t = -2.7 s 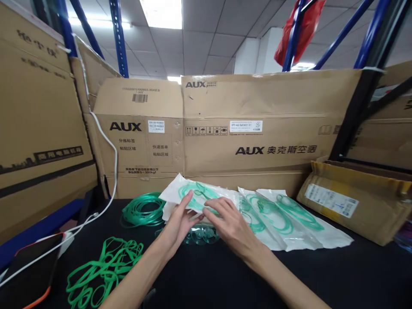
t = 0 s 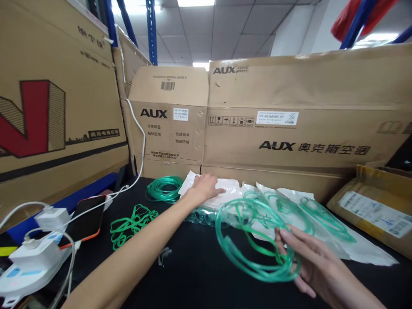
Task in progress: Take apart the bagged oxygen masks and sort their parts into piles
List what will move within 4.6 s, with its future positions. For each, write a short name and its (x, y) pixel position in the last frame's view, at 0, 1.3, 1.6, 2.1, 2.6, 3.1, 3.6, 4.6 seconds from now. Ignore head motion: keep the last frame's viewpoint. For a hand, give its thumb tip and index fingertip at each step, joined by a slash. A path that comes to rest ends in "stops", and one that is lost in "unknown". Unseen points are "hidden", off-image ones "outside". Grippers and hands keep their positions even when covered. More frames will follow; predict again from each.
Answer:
coiled green oxygen tube: (256, 240) (215, 288) (216, 288) (216, 289) (219, 275) (231, 301) hidden hidden
clear oxygen mask: (251, 209) (213, 262) (212, 267) (207, 265) (185, 243) (196, 253) (193, 246) (182, 248)
green elastic strap: (254, 232) (219, 282) (219, 285) (217, 297) (207, 262) (217, 261) (216, 257) (209, 259)
left hand: (225, 186)/(220, 182) (223, 242)/(217, 266) (216, 250)/(210, 267) (206, 261)/(206, 266) (194, 226)/(195, 227) (207, 262)/(213, 256) (210, 259)/(213, 248) (175, 242)/(189, 231)
right hand: (276, 231)/(275, 242) (223, 257)/(221, 259) (226, 256)/(218, 263) (228, 255)/(224, 272) (248, 271)/(233, 252) outside unknown

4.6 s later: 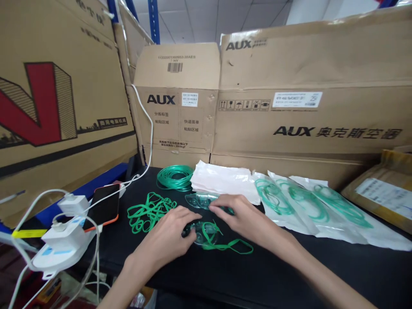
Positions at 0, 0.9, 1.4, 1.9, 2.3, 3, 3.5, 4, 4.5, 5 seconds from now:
clear oxygen mask: (198, 233) (239, 226) (244, 231) (250, 230) (257, 230) (258, 234) (256, 231) (254, 232) (264, 226) (260, 226)
green elastic strap: (225, 243) (227, 260) (219, 269) (232, 262) (230, 252) (217, 266) (207, 277) (205, 278) (207, 264) (213, 265)
left hand: (191, 228)/(203, 218) (239, 238)/(241, 237) (237, 238)/(239, 243) (240, 242)/(240, 234) (230, 232)/(232, 228) (234, 235)/(231, 237) (234, 235)/(233, 242) (237, 238)/(234, 240) (230, 232)/(227, 225) (229, 263)/(217, 231)
right hand: (210, 205)/(204, 206) (243, 232)/(237, 214) (240, 232)/(235, 217) (247, 230)/(246, 220) (254, 230)/(251, 219) (258, 237)/(253, 222) (256, 227)/(254, 217) (251, 228)/(249, 218) (262, 220)/(263, 213) (256, 223)/(255, 215)

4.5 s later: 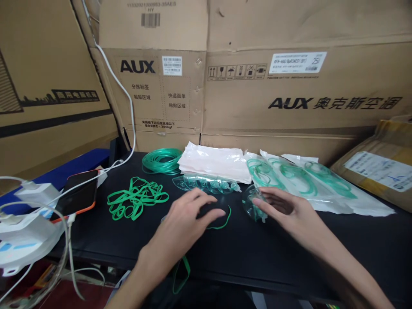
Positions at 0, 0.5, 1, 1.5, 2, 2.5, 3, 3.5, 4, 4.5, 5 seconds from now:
clear oxygen mask: (255, 203) (251, 204) (250, 204) (250, 205) (235, 212) (228, 209) (228, 211) (227, 213) (233, 219) (234, 217) (237, 217)
green elastic strap: (193, 245) (201, 245) (223, 240) (144, 192) (146, 201) hidden hidden hidden hidden hidden hidden
left hand: (219, 211)/(216, 204) (218, 242)/(206, 211) (213, 226)/(223, 226) (135, 181)/(138, 178) (229, 199)/(232, 216) (221, 203)/(228, 206) (221, 203)/(220, 199) (223, 207)/(227, 212) (228, 213)/(230, 206) (227, 220)/(231, 205) (229, 221)/(232, 205)
right hand: (253, 197)/(254, 191) (247, 201)/(246, 193) (248, 200)/(247, 193) (247, 200)/(244, 194) (225, 218)/(222, 204) (227, 207)/(221, 192) (226, 206)/(220, 197) (226, 207)/(220, 195) (227, 208)/(219, 204) (228, 219)/(226, 205) (232, 219)/(228, 208)

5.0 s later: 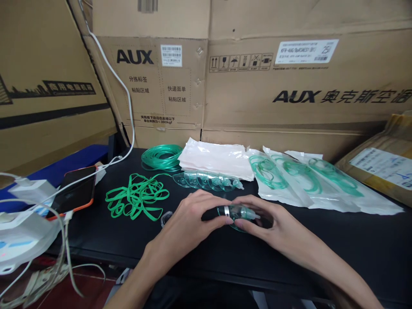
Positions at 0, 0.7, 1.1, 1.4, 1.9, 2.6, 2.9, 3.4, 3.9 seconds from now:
clear oxygen mask: (239, 215) (241, 211) (249, 214) (276, 199) (237, 182) (235, 183) (235, 183) hidden hidden
metal nose clip: (227, 211) (165, 222) (166, 221) (167, 219) (167, 219) (167, 219) (167, 219) hidden hidden
white and clear plastic bag: (309, 179) (309, 179) (309, 179) (309, 179) (309, 179) (309, 179) (308, 178) (310, 122) (209, 138)
coiled green oxygen tube: (301, 175) (301, 175) (301, 175) (301, 175) (301, 175) (301, 175) (299, 171) (258, 155) (205, 134)
left hand: (231, 220)/(235, 203) (172, 227)/(173, 222) (211, 208)/(212, 207) (267, 233)/(252, 235) (275, 235)/(259, 238) (275, 235)/(263, 239) (275, 236)/(264, 239) (277, 186)/(275, 180) (209, 135)/(200, 135)
right hand: (234, 218)/(231, 206) (238, 212)/(234, 202) (249, 216)/(241, 206) (270, 199)/(264, 189) (234, 183)/(233, 173) (251, 172)/(248, 156) (290, 175)/(293, 173) (333, 130)/(318, 127) (263, 153)/(251, 147)

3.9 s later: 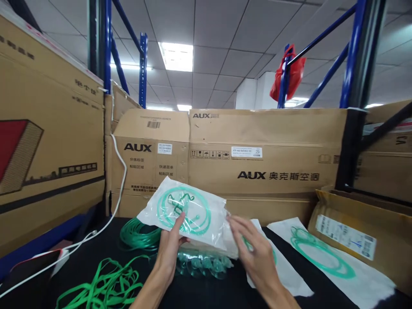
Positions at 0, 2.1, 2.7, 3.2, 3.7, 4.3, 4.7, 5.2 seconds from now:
white and clear plastic bag: (188, 215) (195, 227) (205, 233) (198, 234) stops
coiled green oxygen tube: (184, 211) (268, 212) (284, 205) (272, 272) outside outside outside outside
clear oxygen mask: (182, 206) (248, 234) (256, 222) (241, 274) outside outside (244, 285) outside
green elastic strap: (178, 204) (241, 238) (240, 230) (232, 285) outside outside (237, 308) outside
left hand: (187, 212)/(182, 209) (175, 219)/(156, 207) (202, 229)/(197, 222) (201, 223)/(206, 230) outside/(212, 308) outside (193, 308)/(204, 302) outside
right hand: (232, 231)/(222, 223) (269, 206)/(269, 213) (287, 201)/(285, 207) unknown

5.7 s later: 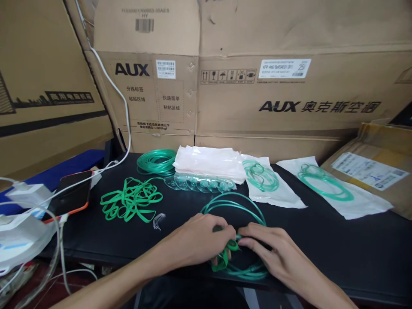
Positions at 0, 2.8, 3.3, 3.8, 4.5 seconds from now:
coiled green oxygen tube: (234, 236) (157, 141) (158, 156) stops
clear oxygen mask: (225, 243) (192, 215) (192, 215) (192, 215) (226, 205)
green elastic strap: (224, 256) (205, 216) (205, 216) (205, 216) (214, 212)
left hand: (233, 229)/(233, 250) (162, 142)/(158, 142) (162, 161)/(160, 159) unknown

